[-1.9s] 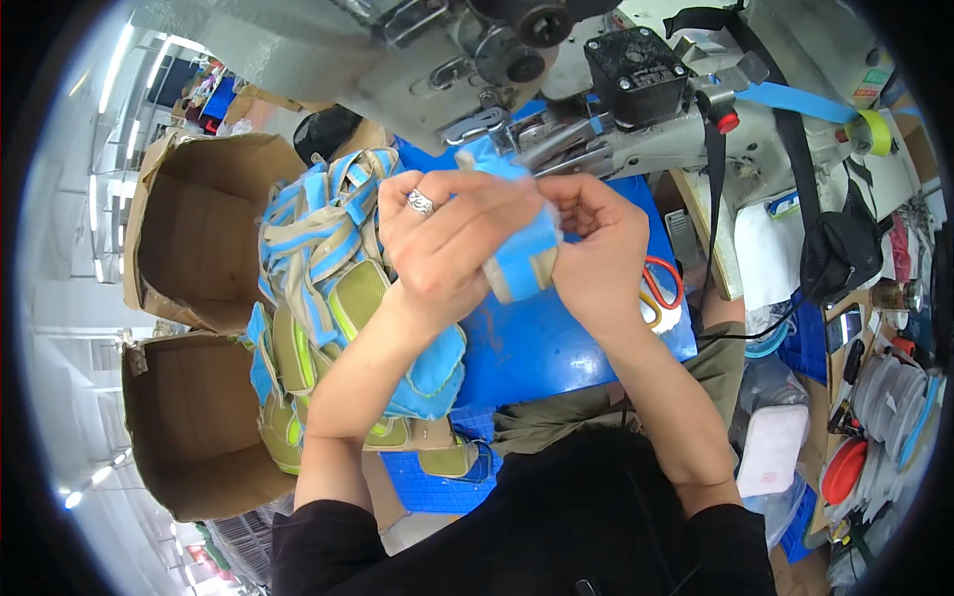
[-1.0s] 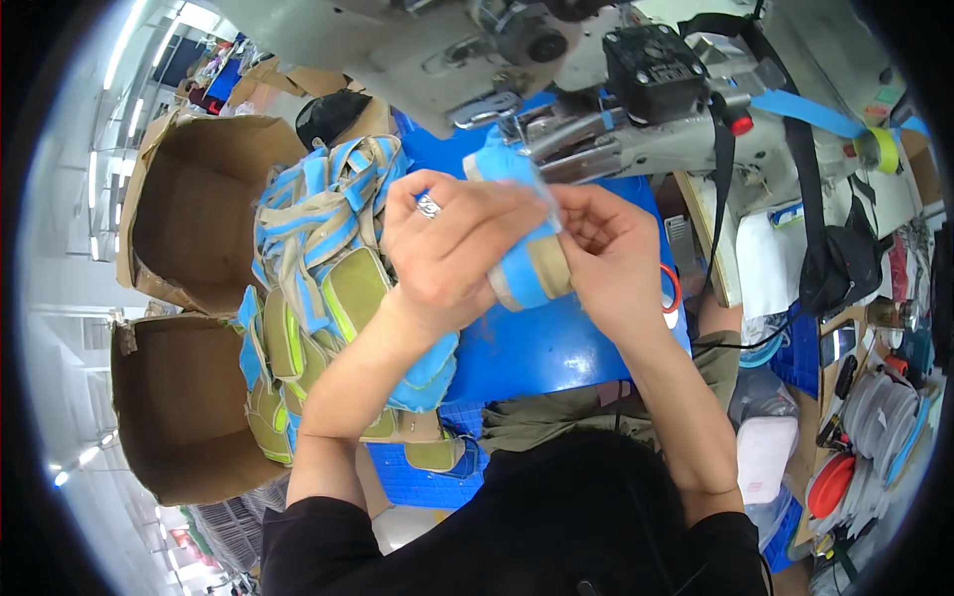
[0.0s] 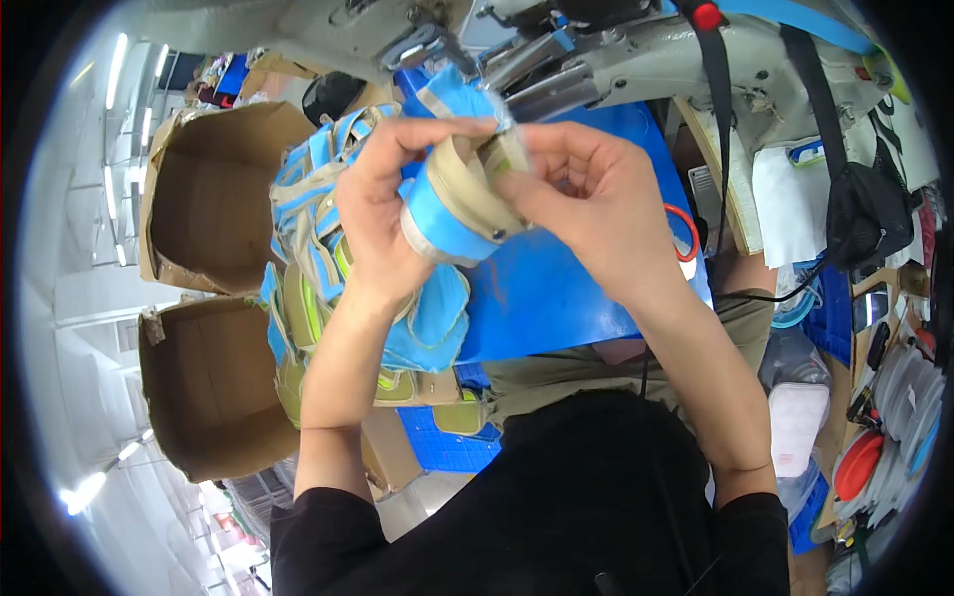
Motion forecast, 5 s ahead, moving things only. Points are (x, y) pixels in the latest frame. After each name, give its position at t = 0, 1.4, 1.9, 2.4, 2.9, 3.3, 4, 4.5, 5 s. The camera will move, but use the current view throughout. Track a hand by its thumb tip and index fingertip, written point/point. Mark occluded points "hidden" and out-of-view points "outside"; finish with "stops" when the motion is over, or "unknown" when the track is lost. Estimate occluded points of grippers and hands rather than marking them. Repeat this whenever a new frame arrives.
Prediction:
blue and khaki fabric pouch: (461, 186) (443, 161) (437, 157) (487, 176) (473, 148) (462, 161) (487, 155) (496, 177) (497, 187)
left hand: (481, 166)/(464, 134) (460, 133)/(441, 101) (431, 112)/(426, 97) (501, 176)/(478, 146) (428, 144)/(435, 116) (437, 111)/(464, 108) (500, 132)/(488, 107) (508, 116)/(479, 79) (500, 104)/(473, 72)
right hand: (501, 187)/(500, 153) (488, 157)/(500, 131) (485, 149)/(494, 130) (502, 149)/(508, 129) (504, 122)/(515, 103) (491, 154)/(507, 139) (514, 167)/(525, 143) (516, 155)/(517, 132) (526, 160)/(515, 134)

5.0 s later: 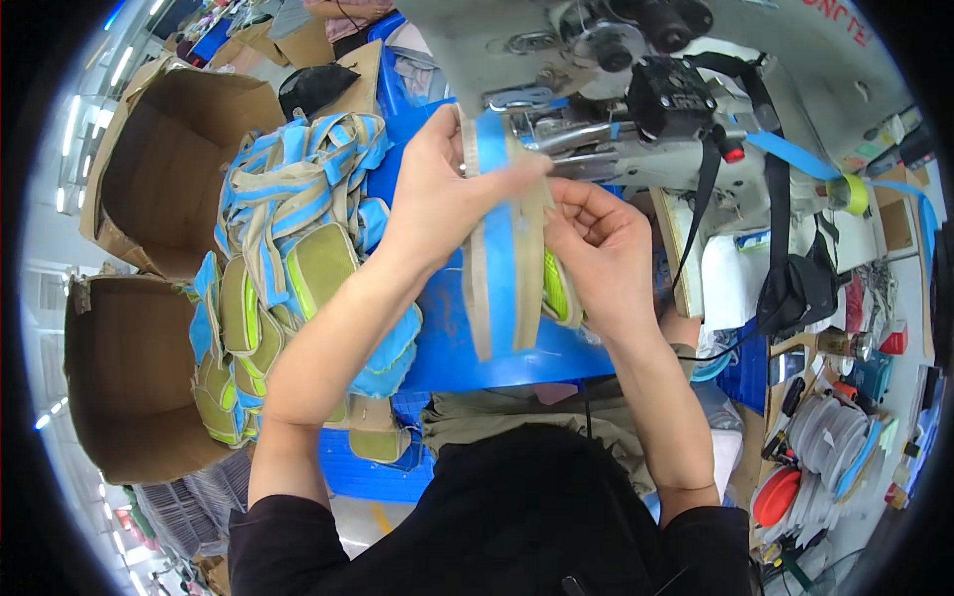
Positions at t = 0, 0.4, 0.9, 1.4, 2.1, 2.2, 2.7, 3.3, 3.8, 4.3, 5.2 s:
blue and khaki fabric pouch: (507, 235) (508, 247) (511, 249) (508, 219) (507, 202) (505, 201) (503, 185) (500, 179) (503, 177) (490, 171) (498, 172)
left hand: (533, 164)/(510, 123) (520, 215)/(523, 197) (543, 218)/(535, 201) (540, 184)/(534, 168) (523, 202)/(523, 189) (526, 200)/(528, 190) (523, 163)/(525, 154) (516, 190)/(523, 174) (529, 191)/(522, 173) (504, 182)/(507, 161) (527, 185)/(520, 156)
right hand: (539, 218)/(531, 191) (546, 297)/(540, 262) (552, 311)/(549, 298) (548, 286)/(550, 276) (543, 245)/(536, 231) (546, 245)/(537, 231) (535, 205)/(529, 191) (534, 219)/(541, 193) (536, 215)/(539, 190) (531, 203)/(537, 181) (519, 213)/(532, 193)

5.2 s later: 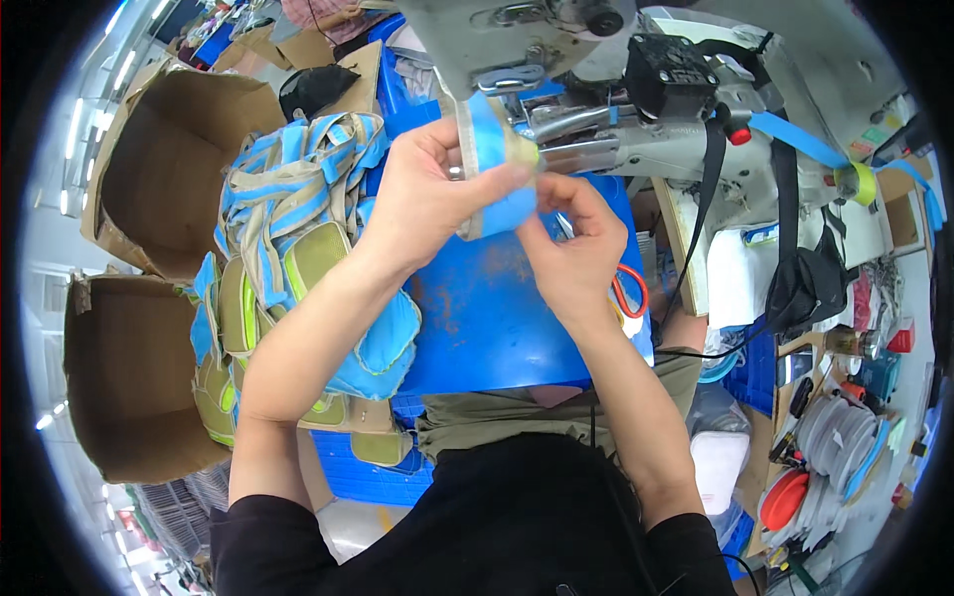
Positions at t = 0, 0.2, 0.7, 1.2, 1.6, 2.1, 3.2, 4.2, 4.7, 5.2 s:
blue and khaki fabric pouch: (495, 164) (498, 173) (490, 187) (489, 182) (494, 180) (502, 183) (493, 187) (504, 178) (488, 177) (494, 192)
left hand: (524, 175)/(517, 146) (527, 171)/(516, 144) (507, 165)/(505, 141) (491, 153)/(494, 140) (520, 172)/(506, 144) (530, 163)/(515, 136) (496, 160)/(499, 154) (535, 153)/(521, 146) (490, 167)/(496, 170) (497, 168)/(503, 163)
right hand: (518, 207)/(531, 186) (520, 207)/(532, 185) (521, 202)/(521, 174) (519, 217)/(520, 180) (523, 223)/(523, 187) (531, 228)/(528, 188) (529, 208)/(525, 174) (529, 209)/(530, 181) (518, 206)/(530, 181) (525, 200)/(533, 184)

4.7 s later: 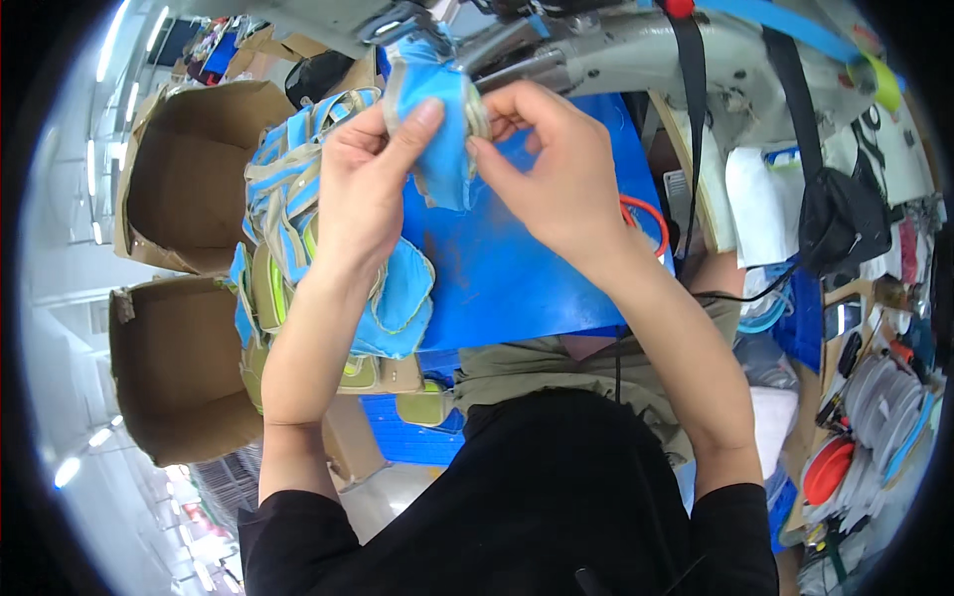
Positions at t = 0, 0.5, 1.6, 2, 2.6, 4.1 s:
blue and khaki fabric pouch: (438, 122) (448, 135) (451, 126) (445, 129) (446, 128) (468, 136)
left hand: (433, 111)/(449, 114) (439, 111)/(455, 105) (460, 110)/(454, 88) (447, 110)/(440, 83) (444, 112)/(443, 83) (482, 94)/(461, 53)
right hand: (478, 144)/(484, 117) (487, 138)/(486, 119) (482, 128)/(492, 105) (479, 141)/(481, 122) (488, 138)/(483, 117) (495, 157)/(502, 125)

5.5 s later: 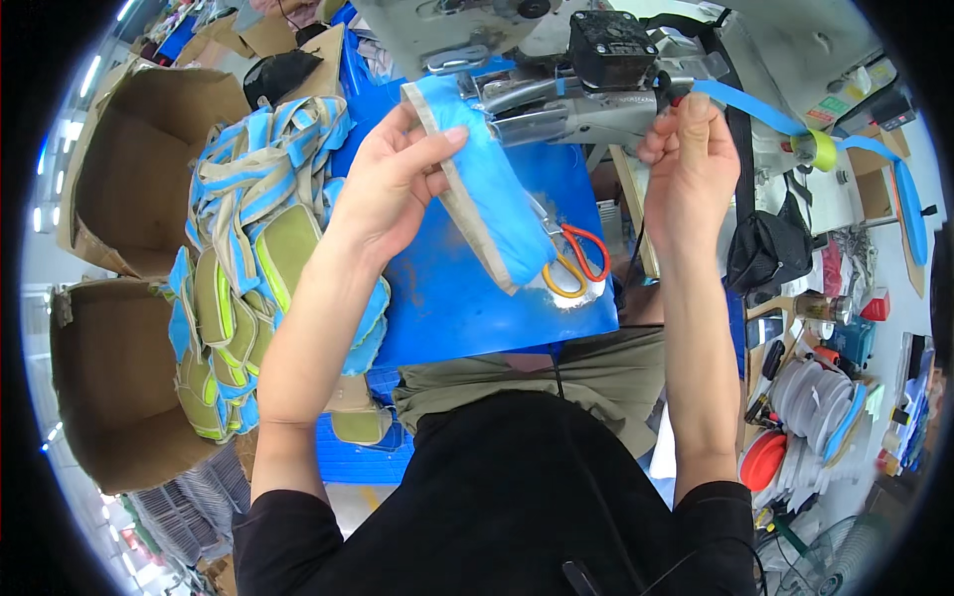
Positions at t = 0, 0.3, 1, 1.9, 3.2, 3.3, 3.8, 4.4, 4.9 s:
blue and khaki fabric pouch: (477, 182) (473, 183) (463, 196) (466, 129) (415, 259) (425, 275) (422, 283) (392, 300) (475, 319)
scissors with red and yellow handles: (560, 243) (560, 243) (560, 243) (560, 243) (553, 245) (553, 246) (511, 291) (540, 267) (538, 252)
left hand: (458, 134)/(453, 103) (447, 124)/(449, 103) (433, 78)/(441, 77) (447, 92)/(444, 78) (366, 232)/(385, 223) (356, 241)/(383, 230) (361, 243)/(388, 232) (305, 290)/(336, 263) (419, 357)/(398, 342)
right hand: (679, 105)/(656, 112) (484, 160)/(484, 145) (486, 155)/(466, 140) (537, 150)/(536, 142) (579, 280)/(584, 233) (572, 280)/(578, 232) (492, 337)/(518, 269) (538, 287)/(558, 250) (562, 346)/(551, 306)

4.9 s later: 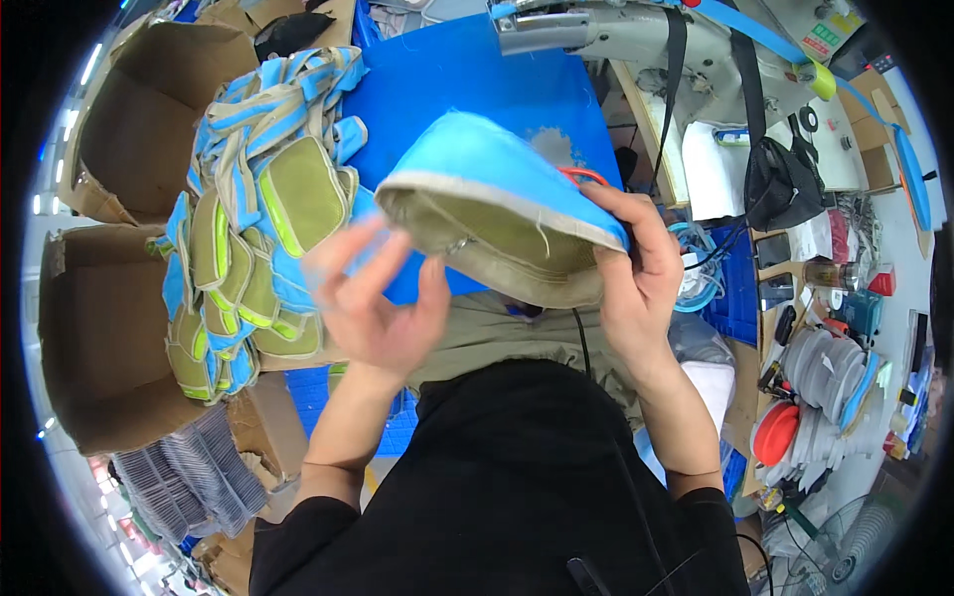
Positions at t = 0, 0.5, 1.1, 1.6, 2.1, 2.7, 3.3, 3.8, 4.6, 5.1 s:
blue and khaki fabric pouch: (502, 209) (544, 305) (528, 300) (532, 284) (556, 292) (566, 298) (544, 283) (568, 293) (538, 270) (476, 223)
left hand: (439, 243)/(419, 209) (485, 263)/(498, 251) (442, 272)/(485, 275) (549, 244)/(538, 258) (517, 265)/(532, 250) (493, 291)/(534, 296) (551, 244)/(536, 268) (495, 263)/(516, 262) (478, 264)/(478, 257) (394, 197)/(391, 184)
right hand: (596, 242)/(585, 193) (561, 262)/(573, 266) (564, 267)/(584, 275) (550, 254)/(562, 261) (616, 232)/(601, 260) (642, 226)/(643, 269) (556, 242)/(566, 259) (657, 210)/(627, 221) (643, 240)/(632, 244) (577, 219)/(588, 199)

